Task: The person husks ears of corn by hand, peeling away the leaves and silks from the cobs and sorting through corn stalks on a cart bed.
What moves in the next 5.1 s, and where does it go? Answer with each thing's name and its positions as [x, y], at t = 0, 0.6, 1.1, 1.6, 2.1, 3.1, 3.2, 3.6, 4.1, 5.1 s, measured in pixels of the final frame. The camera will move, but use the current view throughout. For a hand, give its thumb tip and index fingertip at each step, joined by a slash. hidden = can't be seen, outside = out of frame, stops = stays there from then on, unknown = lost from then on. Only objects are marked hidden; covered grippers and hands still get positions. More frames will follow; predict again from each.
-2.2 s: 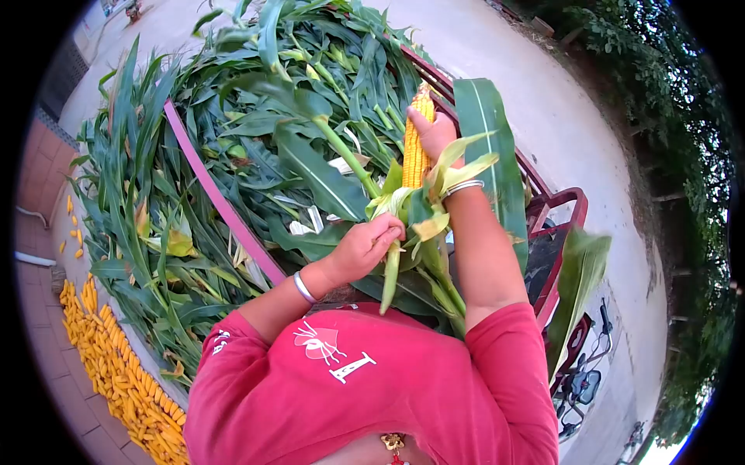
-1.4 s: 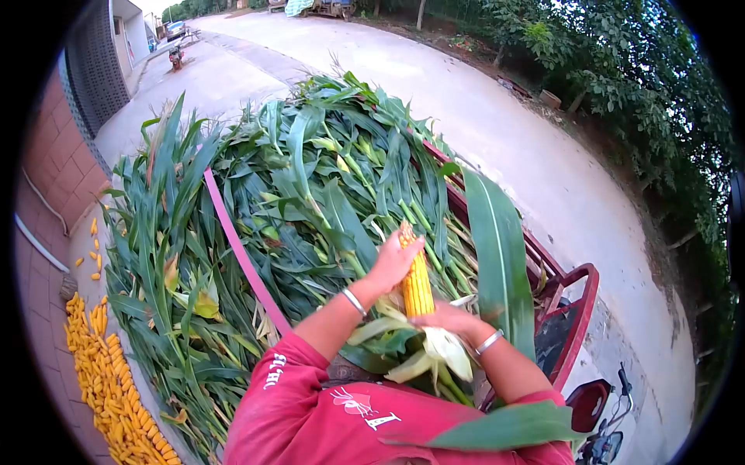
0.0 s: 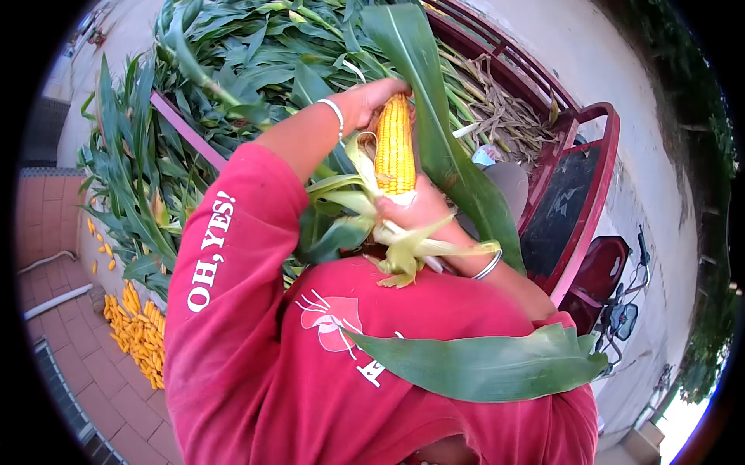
plump yellow corn cob: [395, 145] [421, 140] [463, 141] [503, 144] [504, 168] [466, 58] [466, 57] [498, 46] [502, 28] [463, 71]
bunch of pale corn husks: hidden hidden outside [468, 91] [465, 104] outside outside outside outside outside
leafy green corn stalk: [367, 227] [381, 187] [407, 169] stops
left hand: [415, 94]/[415, 106] [463, 132]/[456, 122] [545, 103]/[554, 96] [459, 58]/[502, 7] [466, 72]/[479, 61] outside outside outside [457, 5]/[473, 18] outside
right hand: [377, 202]/[398, 183] [391, 182]/[400, 146] [536, 59]/[491, 56] [500, 95]/[471, 90] [502, 136]/[459, 117] [469, 110]/[474, 62] [458, 101]/[460, 61] [487, 58]/[476, 43] [479, 56]/[509, 31] [481, 98]/[490, 58]

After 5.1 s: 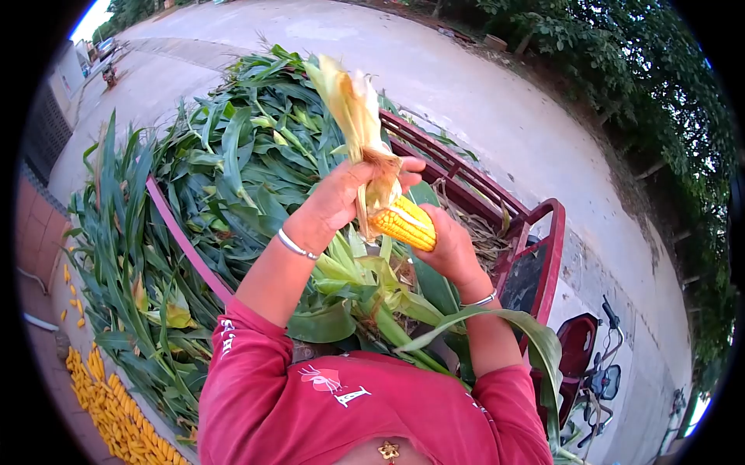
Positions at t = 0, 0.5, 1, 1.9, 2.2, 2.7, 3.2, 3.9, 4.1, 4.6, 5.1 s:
plump yellow corn cob: [403, 223] [402, 232] [381, 210] [392, 204] [377, 185] [375, 231] [363, 264] hidden hidden hidden hidden
bunch of pale corn husks: [355, 122] [361, 113] [318, 111] [344, 101] [299, 104] [299, 115] hidden hidden hidden hidden [321, 227]
leafy green corn stalk: [370, 296] [370, 296] [370, 296] [370, 296] [370, 296] [370, 296] [370, 296] [370, 296] [370, 310] [379, 314] [463, 82]
left hand: [385, 171]/[399, 162] [375, 143]/[397, 156] [348, 114]/[352, 130] [336, 102]/[333, 138] [315, 96]/[327, 111] [303, 142]/[295, 141] [348, 262]/[362, 234] [142, 302]/[149, 293] [307, 326]/[310, 323] [324, 293]/[323, 297] [311, 145]/[315, 130]
right hand: [418, 242]/[422, 211] [414, 271]/[413, 237] [363, 244]/[380, 228] [378, 251]/[382, 229] [354, 219]/[375, 204] [373, 270]/[386, 243] [376, 268]/[367, 263] [417, 334]/[415, 316] [446, 385]/[457, 360] [486, 417]/[503, 391] [568, 156]/[577, 139]

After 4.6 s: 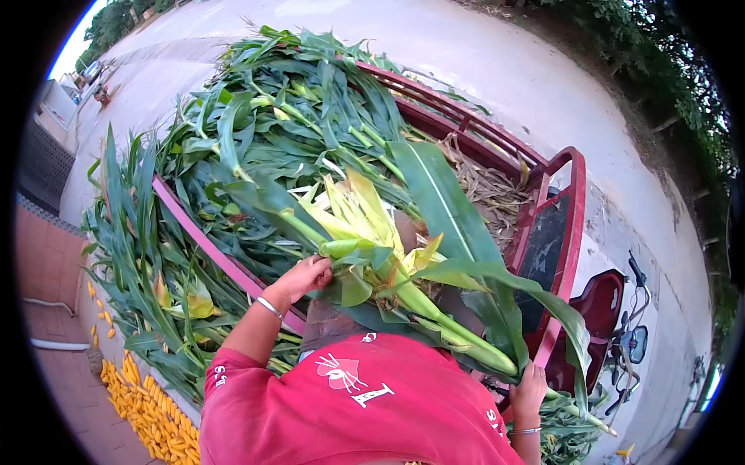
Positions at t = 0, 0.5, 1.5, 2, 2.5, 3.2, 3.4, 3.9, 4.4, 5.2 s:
leafy green corn stalk: [393, 279] [454, 21] hidden hidden hidden hidden hidden hidden hidden hidden
long leafy green corn stalk: hidden hidden [362, 134] [362, 134] [362, 126] [337, 89] [340, 98] [346, 166] [388, 187] [416, 243]
long ear of corn: hidden hidden hidden hidden [305, 106] [302, 81] [318, 99] [332, 131] [348, 145] [377, 182]
left hand: [333, 263]/[333, 266] [291, 105]/[294, 90] [311, 300]/[305, 300] [300, 313]/[299, 311] [296, 319]/[294, 318] [310, 297]/[305, 299] [308, 297]/[302, 300] [307, 300]/[302, 304] [327, 229]/[335, 241] [511, 351]/[514, 360]
right hand: [513, 387]/[531, 358] [582, 92]/[589, 74] [459, 203]/[464, 199] [440, 210]/[443, 207] [445, 199]/[448, 196] [437, 171]/[445, 166] [488, 221]/[496, 215] [538, 339]/[547, 327] [523, 363]/[536, 350] [607, 417]/[610, 413]

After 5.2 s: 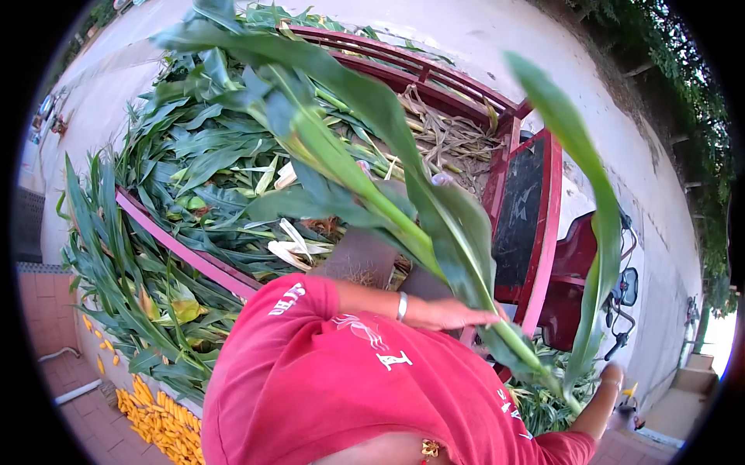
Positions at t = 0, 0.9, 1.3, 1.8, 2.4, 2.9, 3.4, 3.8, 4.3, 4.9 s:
long leafy green corn stalk: [378, 209] [377, 216] [375, 256] [355, 255] stops
long ear of corn: [328, 149] [363, 169] [383, 212] [387, 221] [382, 210] stops
left hand: [497, 317]/[502, 324] [471, 338]/[471, 344] [310, 171]/[316, 161] [330, 154]/[327, 151] [319, 145]/[325, 149] [316, 146]/[325, 151] [319, 140]/[330, 148] [318, 146]/[327, 166] [328, 151]/[327, 151] [312, 173]/[309, 165]
right hand: [607, 367]/[609, 364] [380, 217]/[397, 198] [404, 280]/[416, 259] [377, 228]/[390, 203] [415, 169]/[410, 175] [389, 208]/[392, 230] [327, 158]/[345, 152] [336, 151]/[348, 148] stops

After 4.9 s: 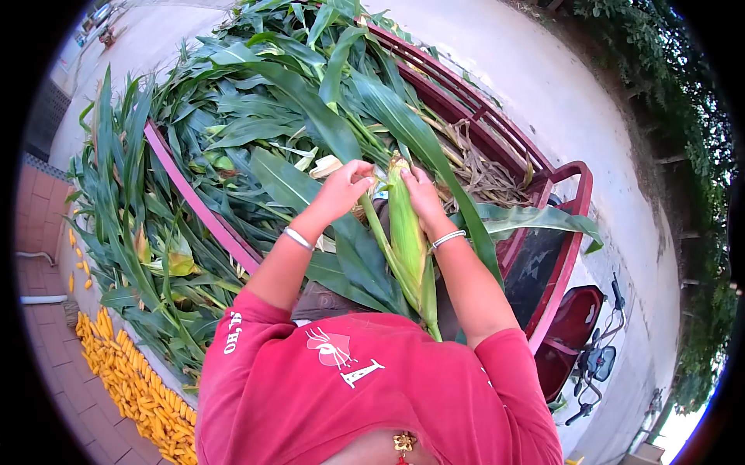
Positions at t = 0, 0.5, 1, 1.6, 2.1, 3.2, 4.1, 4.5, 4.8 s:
long leafy green corn stalk: [396, 270] [396, 270] [396, 270] [396, 270] [396, 270] [396, 270] [396, 270] [396, 270] [425, 245]
long ear of corn: [406, 229] [404, 232] [404, 230] [405, 231] [411, 231] [411, 235] [413, 227] [423, 230] [441, 187]
left hand: [377, 181]/[374, 173] [396, 180]/[383, 167] [398, 179]/[388, 167] [402, 179]/[395, 166] [401, 178]/[398, 164] [403, 191]/[396, 188] [399, 236]/[397, 230] [412, 179]/[419, 186] [422, 178]/[424, 193]
right hand: [405, 169]/[410, 168] [402, 163]/[402, 161] [403, 165]/[405, 161] [407, 168]/[408, 166] [427, 157]/[424, 158] [395, 207]/[422, 181] [403, 167]/[399, 178] [406, 185]/[408, 189] [427, 141]/[433, 144]

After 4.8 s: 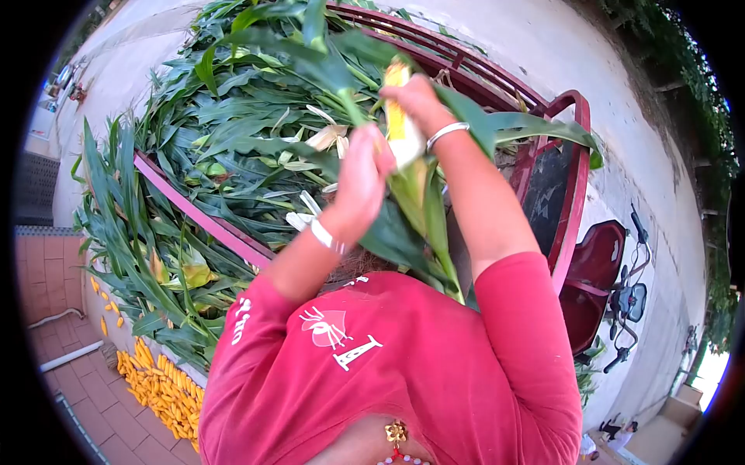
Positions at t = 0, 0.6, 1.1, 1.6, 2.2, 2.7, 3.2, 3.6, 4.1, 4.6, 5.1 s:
long leafy green corn stalk: [398, 198] [377, 200] [370, 196] [377, 217] [377, 217] [377, 217] [377, 217] [377, 217] [377, 217] [377, 217] [415, 245]
long ear of corn: [404, 134] [377, 132] [375, 137] [371, 135] [367, 134] [379, 131] [377, 134] [360, 144] [364, 162] [377, 155] [387, 157]
left hand: [373, 127]/[380, 143] [329, 211]/[335, 222] [324, 168]/[326, 177] [345, 83]/[365, 94] [354, 94]/[368, 95] [340, 110]/[350, 108] [339, 194]/[341, 181] [374, 107]/[345, 108] [358, 109]/[355, 113] [377, 106]/[368, 105] [397, 116]/[382, 109]
right hand: [382, 92]/[392, 95] [353, 72]/[379, 75] [371, 78]/[376, 86] [384, 85]/[388, 86] [395, 89]/[387, 94] [408, 90]/[403, 96] [415, 91]/[413, 101] [397, 90]/[391, 103] [429, 225]/[423, 239] [442, 228]/[434, 238] [393, 224]/[397, 208]

